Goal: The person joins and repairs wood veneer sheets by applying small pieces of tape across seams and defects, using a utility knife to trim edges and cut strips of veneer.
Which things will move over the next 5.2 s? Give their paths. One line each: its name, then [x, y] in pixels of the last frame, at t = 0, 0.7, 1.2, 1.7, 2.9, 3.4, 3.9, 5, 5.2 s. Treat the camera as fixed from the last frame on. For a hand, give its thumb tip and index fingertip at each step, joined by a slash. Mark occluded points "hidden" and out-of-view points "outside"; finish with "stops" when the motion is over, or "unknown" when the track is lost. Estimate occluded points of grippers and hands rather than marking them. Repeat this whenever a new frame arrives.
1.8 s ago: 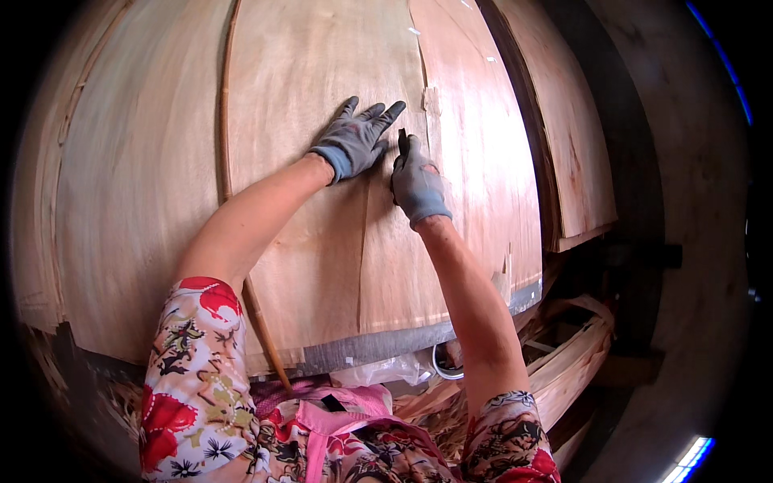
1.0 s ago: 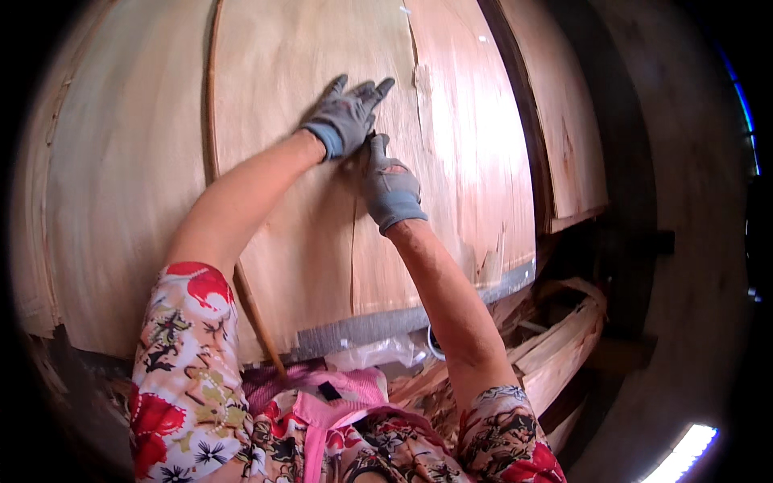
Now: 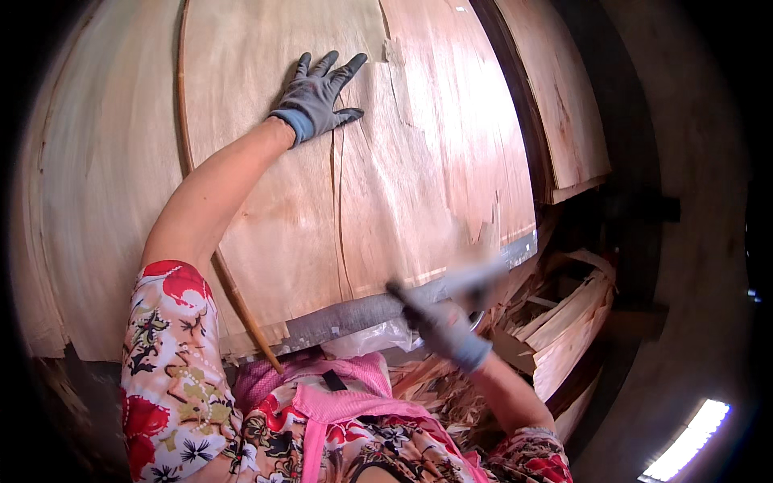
black utility knife: [403, 302] [382, 80] [419, 135] [464, 212] [627, 316] [468, 196] [439, 179] stops
wide veneer offcut: [428, 167] [428, 167] [428, 167] [428, 167] [631, 280] hidden hidden hidden hidden
left hand: [362, 109]/[367, 56] [371, 105]/[376, 44] [375, 108]/[386, 57] [410, 141]/[422, 109] [424, 143]/[433, 89] [420, 144]/[426, 76] [420, 126]/[427, 69] [269, 59]/[266, 39] [305, 88]/[339, 63]
right hand: [416, 313]/[394, 276] [414, 92]/[384, 70] [450, 151]/[424, 128] [482, 237]/[466, 202] [614, 309]/[616, 305] [455, 177]/[456, 189] [457, 185]/[464, 184] [454, 189]/[462, 179] [454, 192]/[461, 181]

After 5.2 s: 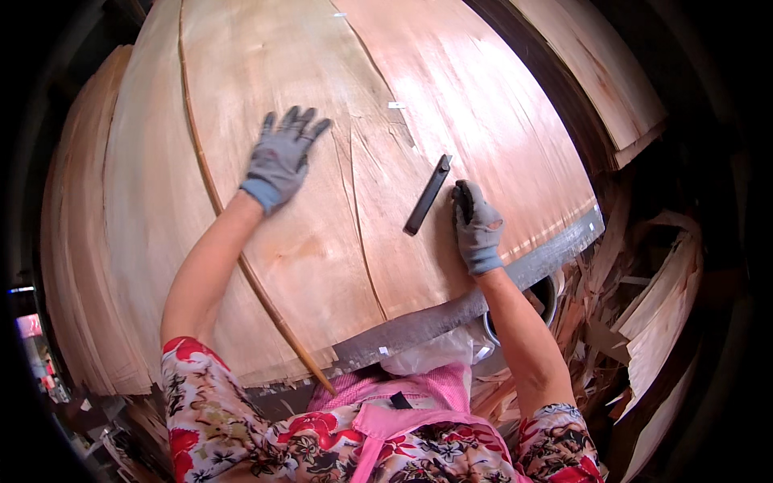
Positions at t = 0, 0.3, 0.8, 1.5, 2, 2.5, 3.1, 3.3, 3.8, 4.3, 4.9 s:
thin veneer strip: [356, 220] [343, 217] [350, 219] [346, 210] [390, 350] [373, 357] stops
left hand: [301, 150]/[319, 120] [313, 148]/[330, 134] [329, 150]/[332, 123] [333, 130]/[319, 115] [383, 313]/[414, 297] [371, 175]/[346, 153] [374, 171]/[366, 137] [383, 180]/[378, 141] [353, 138]/[338, 112] [364, 181]/[361, 143] [389, 414]/[396, 400]

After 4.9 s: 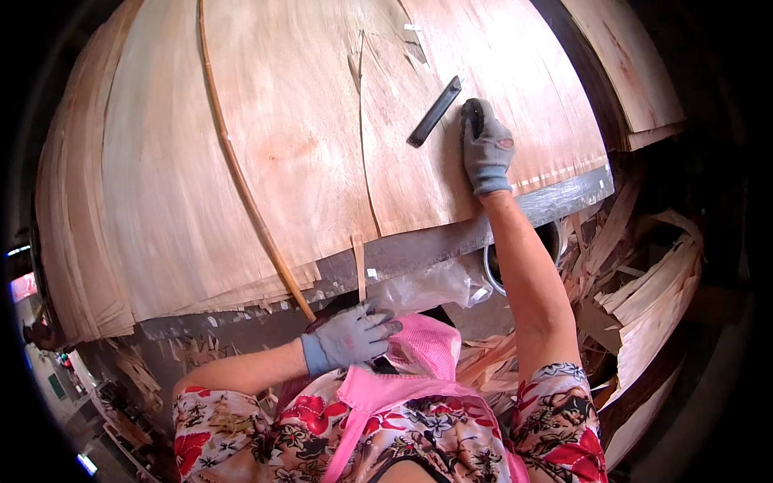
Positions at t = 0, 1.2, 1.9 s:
left hand: [371, 355]/[381, 340] [353, 98]/[354, 52] [374, 187]/[378, 173]
right hand: [468, 114]/[473, 107] [464, 112]/[469, 108] [547, 175]/[541, 167]

